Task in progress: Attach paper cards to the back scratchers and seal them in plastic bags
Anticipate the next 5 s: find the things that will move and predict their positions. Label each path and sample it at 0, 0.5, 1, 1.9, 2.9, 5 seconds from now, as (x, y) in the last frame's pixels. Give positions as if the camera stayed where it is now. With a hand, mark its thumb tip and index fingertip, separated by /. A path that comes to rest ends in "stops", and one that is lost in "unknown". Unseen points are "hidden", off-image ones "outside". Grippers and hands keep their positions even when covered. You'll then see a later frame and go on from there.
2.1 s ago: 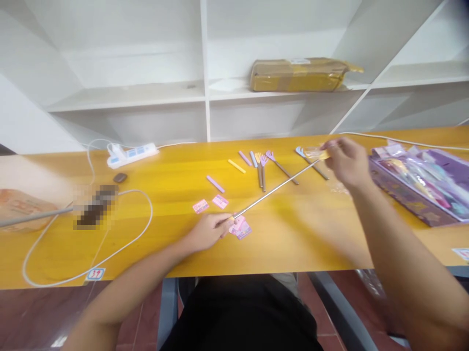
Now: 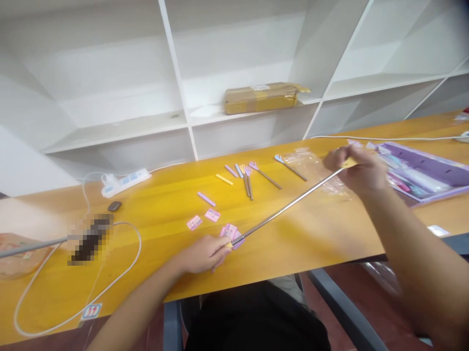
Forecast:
yellow telescopic back scratcher: (287, 207) (343, 195) (337, 192) (219, 221) (220, 217) (310, 186)
left hand: (232, 249)/(225, 259) (229, 248)/(226, 259) (224, 239)/(230, 238) (216, 232)/(215, 230) (216, 228)/(219, 222) (222, 232)/(220, 241)

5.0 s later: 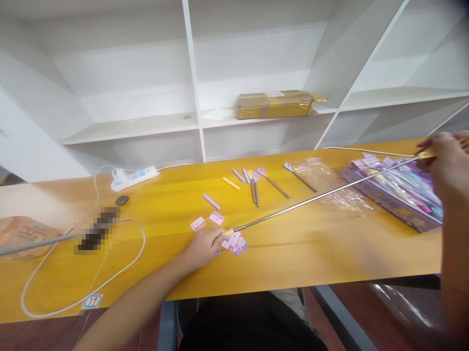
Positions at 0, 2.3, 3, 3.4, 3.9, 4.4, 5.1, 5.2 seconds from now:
yellow telescopic back scratcher: (322, 196) hidden (224, 207) (248, 190) (226, 214) (227, 219) (211, 210) (207, 210)
clear plastic bag: hidden (250, 170) (192, 191) (189, 202) (186, 200) (202, 206) (191, 201) (191, 201)
right hand: (419, 134)/(403, 144) (242, 196)/(240, 197) (222, 212)/(217, 213) (248, 190)/(242, 199) (229, 213)/(228, 224) (229, 215)/(226, 224) (225, 218)/(218, 217) (225, 218)/(218, 216)

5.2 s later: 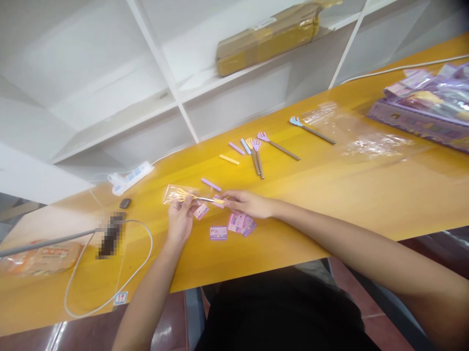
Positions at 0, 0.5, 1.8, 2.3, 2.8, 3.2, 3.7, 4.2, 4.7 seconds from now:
yellow telescopic back scratcher: (202, 199) (191, 196) (188, 197) (193, 197) (199, 198) (202, 199) (207, 199) (200, 199) (202, 200)
clear plastic bag: (180, 195) (161, 197) (181, 195) (185, 193) (191, 192) (197, 196) (203, 195) (193, 191) (194, 193)
left hand: (191, 196)/(192, 196) (187, 194)/(187, 193) (203, 200)/(205, 202) (209, 203)/(211, 205) (219, 212)/(221, 216) (214, 208)/(225, 217) (223, 220)/(227, 220) stops
right hand: (222, 204)/(217, 202) (221, 205)/(219, 205) (223, 218)/(218, 205) (224, 215)/(224, 215) (223, 214)/(224, 212) (224, 211)/(224, 209) (223, 216)/(222, 211) (223, 219)/(220, 202) (222, 219)/(229, 215)

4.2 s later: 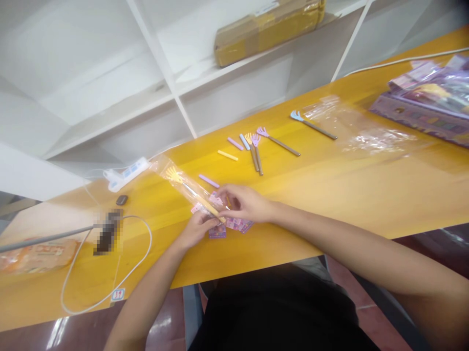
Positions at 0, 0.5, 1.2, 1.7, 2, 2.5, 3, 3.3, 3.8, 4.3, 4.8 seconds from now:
yellow telescopic back scratcher: (197, 196) (199, 198) (200, 199) (208, 204) (224, 221) (232, 229) (235, 263) (235, 263) (239, 272) stops
clear plastic bag: (189, 188) (190, 190) (191, 190) (202, 197) (220, 215) (229, 226) (234, 261) (234, 265) (238, 274) stops
pink and purple paper card: (239, 224) (239, 224) (239, 224) (239, 224) (239, 224) (239, 224) (239, 224) (239, 224) (235, 211) (233, 198) (228, 207)
left hand: (222, 220)/(222, 222) (222, 220)/(224, 220) (222, 218)/(222, 234) (224, 232)/(218, 247) (234, 257)/(228, 273) (223, 226)/(221, 235) (211, 204)/(208, 199) (207, 201)/(208, 199) (218, 211)/(216, 207) (218, 211)/(217, 208) (211, 203)/(211, 202)
right hand: (220, 217)/(217, 199) (219, 217)/(226, 212) (220, 212)/(227, 222) (220, 215)/(228, 225) (220, 195)/(223, 205) (218, 207)/(228, 213) (219, 222)/(227, 230) (229, 215)/(226, 206) (236, 222)/(232, 208) (230, 204)/(227, 200) (225, 214)/(227, 206)

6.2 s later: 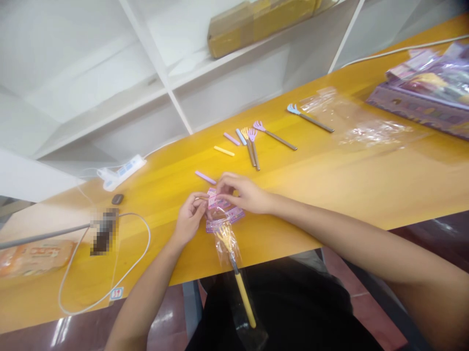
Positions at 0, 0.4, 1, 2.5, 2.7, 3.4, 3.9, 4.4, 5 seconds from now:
pink and purple paper card: (213, 200) (216, 198) (215, 200) (215, 210) (215, 211) (215, 213) stops
left hand: (208, 201)/(207, 199) (207, 202)/(206, 198) (206, 202)/(205, 198) (207, 201)/(205, 197) (208, 202)/(206, 198) (204, 201)/(207, 199) (213, 209)/(214, 206) (222, 218)/(215, 204) (221, 220)/(219, 204)
right hand: (217, 197)/(218, 195) (217, 194)/(221, 192) (217, 198)/(218, 196) (223, 209)/(214, 211) (223, 209)/(212, 212) (219, 205)/(221, 206) (219, 210)/(223, 209) (221, 220)/(230, 216) (229, 220)/(230, 220)

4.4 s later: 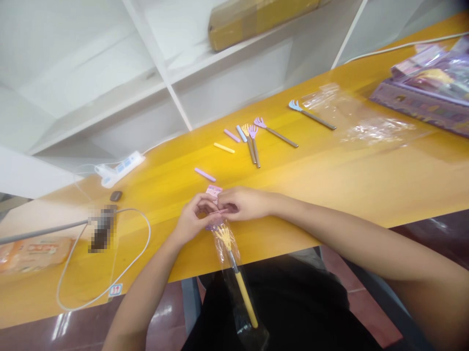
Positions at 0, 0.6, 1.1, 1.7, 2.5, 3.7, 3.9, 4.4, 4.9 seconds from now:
yellow telescopic back scratcher: (237, 273) (238, 273) (238, 273) (239, 274) (233, 238) outside outside outside outside
clear plastic bag: (237, 275) (237, 275) (238, 275) (238, 275) (231, 240) (468, 70) outside outside outside
pink and purple paper card: (216, 214) (217, 211) (217, 212) (217, 214) (197, 192) (424, 49) stops
left hand: (221, 216)/(215, 202) (220, 218)/(218, 202) (218, 219)/(219, 202) (224, 225)/(221, 199) (189, 197)/(194, 185) (201, 200)/(203, 194) (202, 200)/(204, 195) (202, 201)/(205, 197) (205, 203)/(209, 200)
right hand: (220, 217)/(229, 214) (229, 217)/(229, 218) (224, 220)/(231, 217) (227, 215)/(226, 216) (226, 236)/(227, 232) (432, 71)/(446, 56) (382, 68)/(379, 64) (269, 131)/(275, 128) unknown

